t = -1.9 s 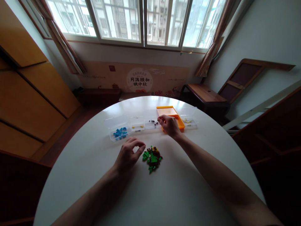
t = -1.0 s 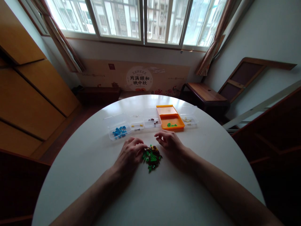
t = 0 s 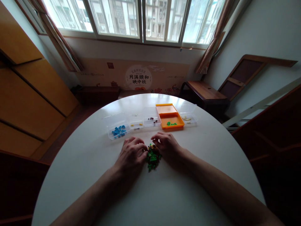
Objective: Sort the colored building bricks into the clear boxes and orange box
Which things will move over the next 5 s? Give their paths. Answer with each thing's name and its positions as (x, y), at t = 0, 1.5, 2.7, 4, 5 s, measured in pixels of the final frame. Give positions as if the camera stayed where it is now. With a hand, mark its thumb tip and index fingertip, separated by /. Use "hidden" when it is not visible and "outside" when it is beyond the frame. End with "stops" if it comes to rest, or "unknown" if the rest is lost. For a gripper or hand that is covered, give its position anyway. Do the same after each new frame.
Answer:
small brown brick: hidden (142, 151) hidden (145, 140) hidden
left hand: (147, 152)/(147, 152) (140, 144)/(142, 144) (140, 150)/(141, 152) (140, 145)/(140, 145) (143, 150)/(149, 147)
right hand: (154, 141)/(152, 141) (149, 144)/(149, 146) (156, 127)/(155, 127) (145, 142)/(144, 141) (159, 127)/(158, 125)

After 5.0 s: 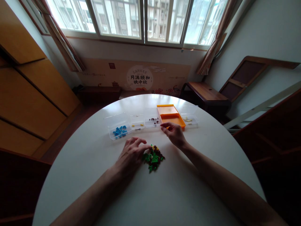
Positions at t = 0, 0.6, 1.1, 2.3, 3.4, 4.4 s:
left hand: (146, 151)/(152, 148) (145, 145)/(146, 147) (146, 147)/(145, 148) (141, 149)/(146, 150) (148, 148)/(147, 149) (141, 150)/(137, 151)
right hand: (162, 128)/(160, 126) (153, 143)/(152, 144) (149, 149)/(148, 149) (161, 146)/(157, 146) (151, 151)/(147, 151) (141, 125)/(140, 124)

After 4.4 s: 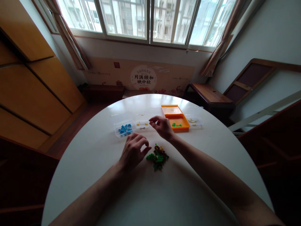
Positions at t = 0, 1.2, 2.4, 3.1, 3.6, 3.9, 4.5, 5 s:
small yellow brick: hidden hidden (156, 148) (147, 124) (147, 124) hidden hidden hidden
left hand: (150, 146)/(147, 147) (153, 147)/(156, 147) (157, 146)/(154, 148) (150, 145)/(147, 147) (149, 146)/(153, 144) (153, 149)/(160, 146) (154, 145)/(154, 148) (157, 144)/(156, 145)
right hand: (150, 122)/(149, 121) (163, 147)/(162, 147) (160, 148)/(157, 148) (149, 126)/(148, 127) (159, 136)/(156, 136) (163, 144)/(159, 144) (162, 145)/(160, 145) (160, 146)/(156, 146)

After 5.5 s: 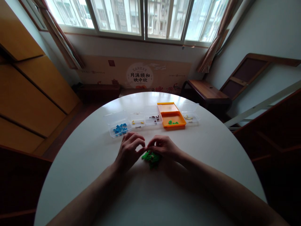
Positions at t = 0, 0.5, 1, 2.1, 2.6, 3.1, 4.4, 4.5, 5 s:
small yellow brick: (146, 149) (143, 127) hidden hidden hidden hidden hidden hidden hidden
left hand: (148, 147)/(143, 148) (145, 147)/(139, 149) (136, 146)/(141, 145) (142, 146)/(144, 147) (149, 146)/(149, 146) (147, 144)/(146, 146) (145, 148)/(148, 149) (145, 149)/(148, 149) (147, 145)/(148, 146)
right hand: (148, 149)/(148, 149) (144, 128)/(143, 128) (154, 130)/(150, 129) (156, 147)/(151, 147) (152, 148)/(148, 146) (153, 147)/(152, 147) (162, 131)/(160, 132) (162, 132)/(160, 133) (154, 142)/(152, 143)

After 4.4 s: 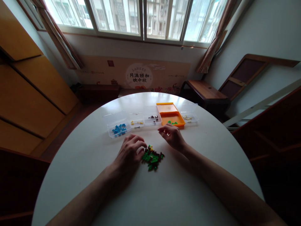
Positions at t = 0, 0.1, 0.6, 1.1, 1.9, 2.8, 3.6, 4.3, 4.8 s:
small brown brick: hidden hidden hidden (148, 146) (152, 118) hidden hidden hidden hidden
right hand: (160, 132)/(158, 132) (160, 133)/(158, 133) (153, 142)/(151, 143) (150, 148)/(149, 147) (152, 119)/(151, 118) (156, 142)/(155, 141) (155, 146)/(152, 145) (148, 148)/(146, 149) (150, 146)/(147, 147)

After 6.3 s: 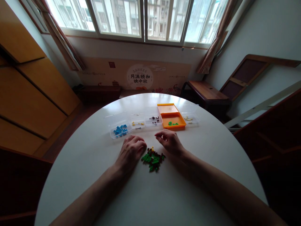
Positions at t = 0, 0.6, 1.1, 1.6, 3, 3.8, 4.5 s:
small tan brick: hidden (148, 147) (148, 148) (168, 126) hidden hidden hidden
small brown brick: hidden hidden hidden hidden (150, 145) (151, 142) (159, 118)
right hand: (157, 137)/(155, 138) (150, 148)/(148, 149) (150, 148)/(149, 148) (168, 125)/(167, 126) (152, 148)/(148, 147) (151, 145)/(150, 144) (159, 119)/(158, 119)

